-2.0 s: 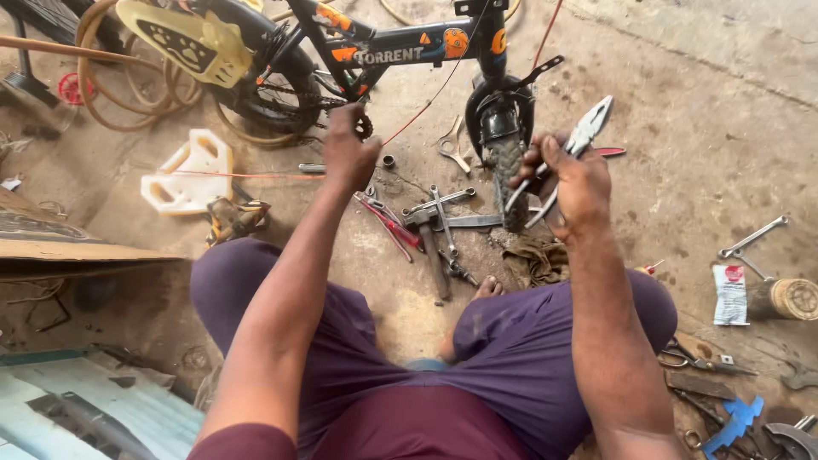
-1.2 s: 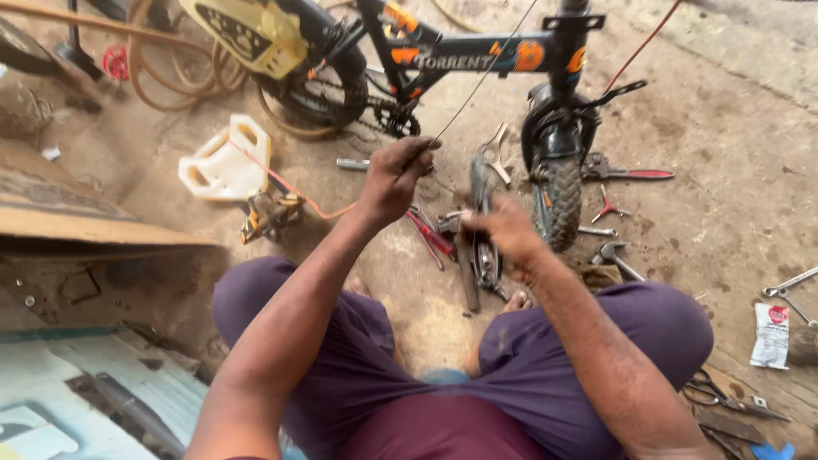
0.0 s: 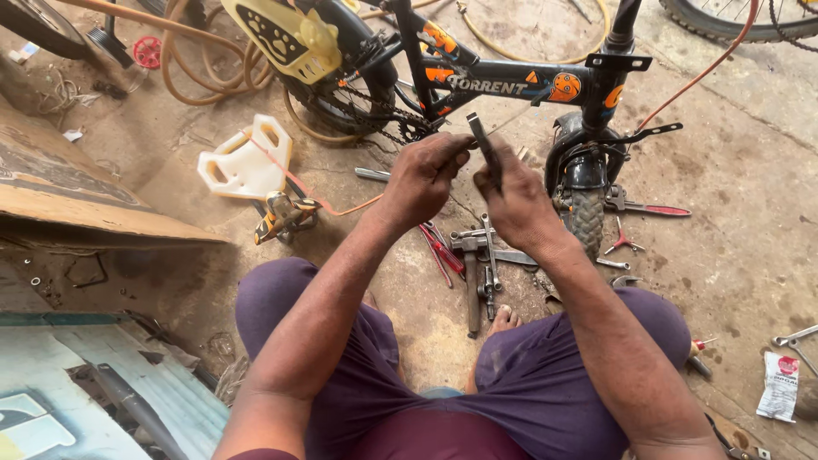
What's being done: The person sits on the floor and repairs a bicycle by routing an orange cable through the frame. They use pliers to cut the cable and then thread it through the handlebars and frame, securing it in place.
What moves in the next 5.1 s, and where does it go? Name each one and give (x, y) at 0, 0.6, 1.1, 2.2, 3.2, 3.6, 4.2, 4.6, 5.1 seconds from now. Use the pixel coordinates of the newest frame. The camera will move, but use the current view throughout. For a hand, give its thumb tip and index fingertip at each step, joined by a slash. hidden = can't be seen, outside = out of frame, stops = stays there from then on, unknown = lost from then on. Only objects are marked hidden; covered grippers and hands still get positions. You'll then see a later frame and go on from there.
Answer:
steel combination pliers: (486, 147) (479, 146) (484, 136) (473, 127) (495, 117) (485, 122) (501, 105) (505, 104) (508, 104)
orange brake cable with steel inner wire: (390, 192) (380, 194) (382, 193) (382, 194) (379, 186) (383, 192) (389, 188) (394, 181) (409, 180)
left hand: (464, 153)/(471, 142) (460, 149)/(466, 142) (464, 148)/(465, 144) (462, 128)/(463, 123) (475, 128)/(474, 120) (471, 124)/(473, 122) (481, 123)/(487, 113) (483, 121)/(492, 114) (487, 118)/(497, 110)
right hand: (479, 176)/(482, 139) (470, 167)/(473, 139) (482, 155)/(488, 121) (469, 151)/(475, 109) (488, 137)/(498, 94) (480, 145)/(485, 109) (497, 135)/(499, 99) (501, 130)/(506, 99) (507, 128)/(507, 103)

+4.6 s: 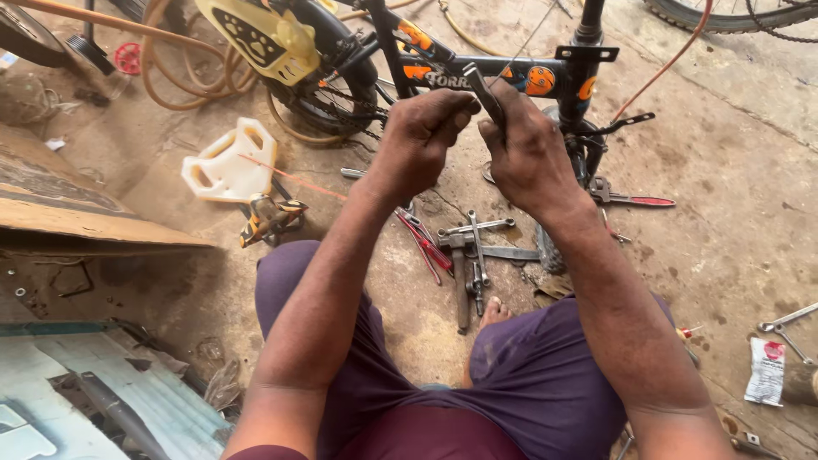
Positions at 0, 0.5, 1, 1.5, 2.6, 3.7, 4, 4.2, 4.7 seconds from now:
steel combination pliers: (487, 98) (490, 98) (486, 101) (488, 96) (495, 97) (509, 105) (493, 99) (506, 95) (494, 89)
orange brake cable with steel inner wire: (383, 172) (397, 170) (409, 164) (407, 157) (422, 140) (459, 118) (451, 119) (453, 109) (457, 98)
left hand: (467, 115)/(475, 108) (470, 111)/(480, 103) (474, 109)/(480, 108) (479, 100)/(483, 96) (484, 104)/(486, 98) (486, 114)/(488, 110) (488, 107)/(488, 108) (488, 104)/(492, 98) (480, 97)/(482, 93)
right hand: (485, 124)/(487, 94) (490, 122)/(488, 97) (490, 118)/(491, 98) (491, 117)/(493, 93) (496, 117)/(500, 88) (513, 120)/(513, 97) (508, 116)/(504, 101) (510, 117)/(509, 94) (498, 106)/(501, 90)

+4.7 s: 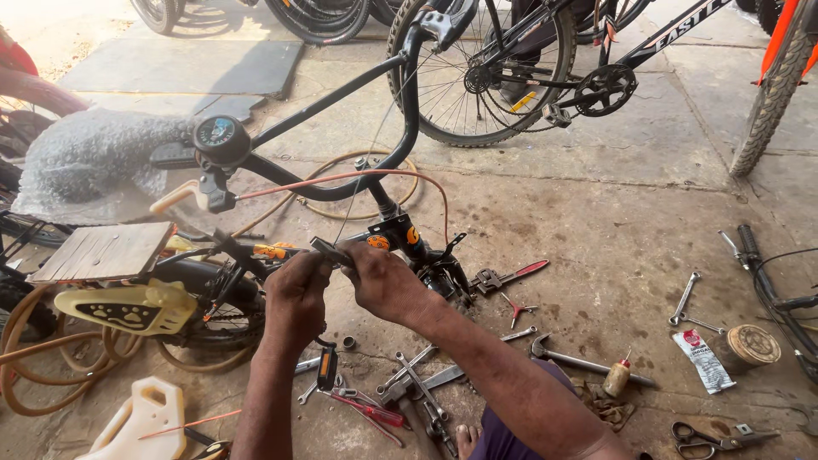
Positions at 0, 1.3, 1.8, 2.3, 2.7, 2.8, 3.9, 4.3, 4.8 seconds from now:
steel combination pliers: (335, 256) (335, 247) (331, 242) (336, 225) (328, 227) (332, 228) (340, 235) (344, 231) (354, 217)
orange brake cable with steel inner wire: (309, 275) (307, 267) (307, 260) (302, 248) (308, 244) (309, 248) (310, 251) (312, 249) (317, 246)
left hand: (326, 267)/(327, 263) (320, 253)/(324, 250) (321, 246)/(325, 242) (314, 240)/(324, 231) (316, 234)/(322, 231) (319, 233)/(322, 231) (324, 236)/(327, 236) stops
right hand: (344, 266)/(341, 254) (342, 262)/(346, 258) (339, 256)/(342, 244) (337, 241)/(342, 232) (337, 241)/(341, 234) (343, 241)/(340, 231) (340, 249)/(343, 234) (339, 248)/(348, 235) (349, 234)/(358, 224)

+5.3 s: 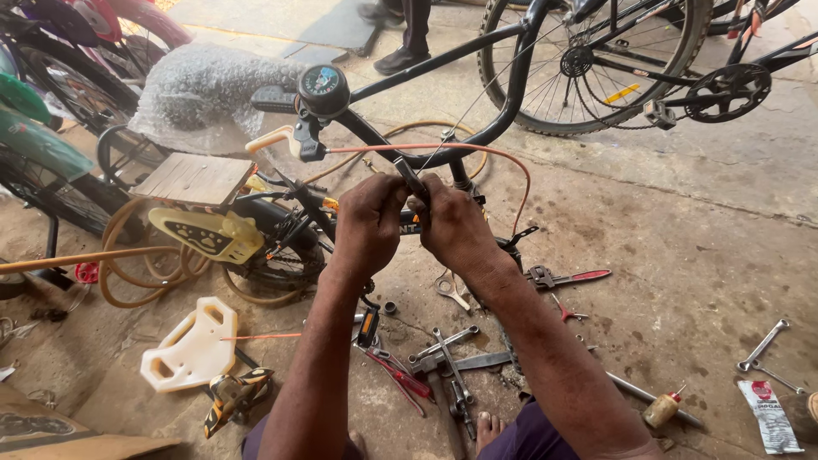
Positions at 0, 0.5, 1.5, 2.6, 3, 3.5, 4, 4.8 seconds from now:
steel combination pliers: (414, 183) (430, 176) (427, 176) (423, 175) (439, 179) (442, 181) (429, 321) (452, 162)
orange brake cable with steel inner wire: (386, 199) (387, 203) (392, 196) (391, 193) (324, 299) (328, 286) (382, 210) (393, 198)
left hand: (403, 193)/(408, 188) (403, 192)/(405, 188) (405, 187)/(409, 182) (412, 177)/(414, 177) (422, 178)/(423, 177) (420, 170)/(418, 167) (413, 152)/(414, 144) (415, 167)/(421, 157)
right hand: (416, 199)/(423, 190) (420, 196)/(429, 185) (420, 194)/(429, 188) (418, 193)/(428, 182) (422, 180)/(431, 175) (416, 204)/(421, 176) (413, 306)/(415, 309) (454, 200)/(449, 147)

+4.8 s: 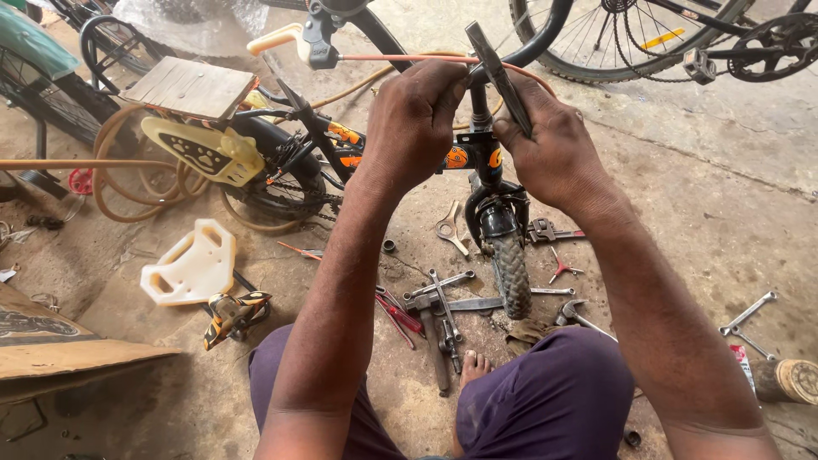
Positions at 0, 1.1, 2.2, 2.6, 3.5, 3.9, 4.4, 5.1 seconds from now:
steel combination pliers: (501, 82) (515, 57) (531, 33) (520, 43) (526, 27) (527, 39) (535, 32) (527, 143)
orange brake cable with steel inner wire: (432, 115) (467, 83) (464, 76) (472, 71) (468, 66) (479, 71) (490, 63) (425, 183)
left hand: (463, 80)/(470, 70) (494, 37)/(495, 46) (500, 33)/(504, 36) (499, 33)/(499, 39) (494, 32)/(496, 39) (509, 20)/(507, 29) (518, 21)/(515, 34) (478, 117)/(474, 119)
right hand: (497, 127)/(501, 63) (498, 96)/(506, 64) (528, 76)/(535, 61) (516, 89)/(525, 59) (523, 74)/(533, 70) (518, 79)/(528, 63) (529, 73)/(540, 45) (507, 147)/(504, 137)

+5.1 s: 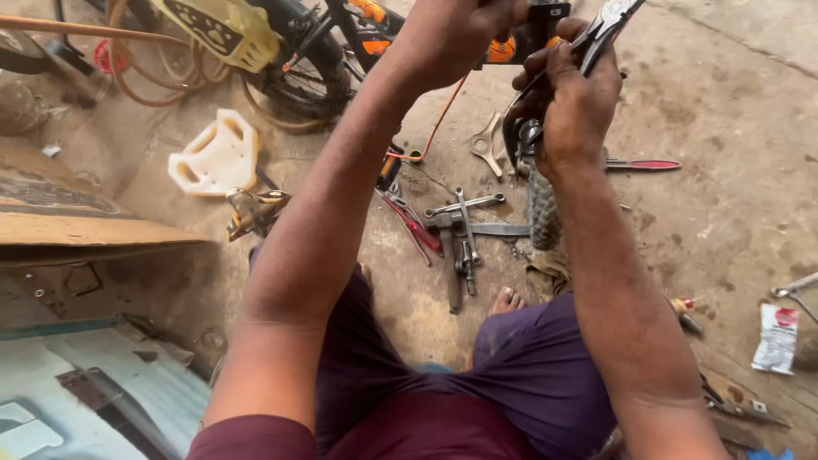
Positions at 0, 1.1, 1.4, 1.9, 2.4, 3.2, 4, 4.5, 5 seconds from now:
steel combination pliers: (588, 45) outside outside outside (545, 41) (538, 141) (676, 151) (571, 156) (535, 115)
orange brake cable with steel inner wire: (454, 96) outside outside outside outside (380, 16) (491, 39) (468, 45) (518, 139)
small black and orange Torrent bicycle: (399, 49) (399, 49) (399, 49) (399, 49) (399, 49) (399, 49) (432, 43) (412, 37) (412, 49)
left hand: (528, 7)/(522, 9) outside outside outside unknown
right hand: (560, 50)/(559, 36) outside outside outside (531, 40)/(530, 21) (533, 147)/(530, 146) (658, 156)/(664, 169) (561, 158)/(578, 150) (550, 94)/(537, 105)

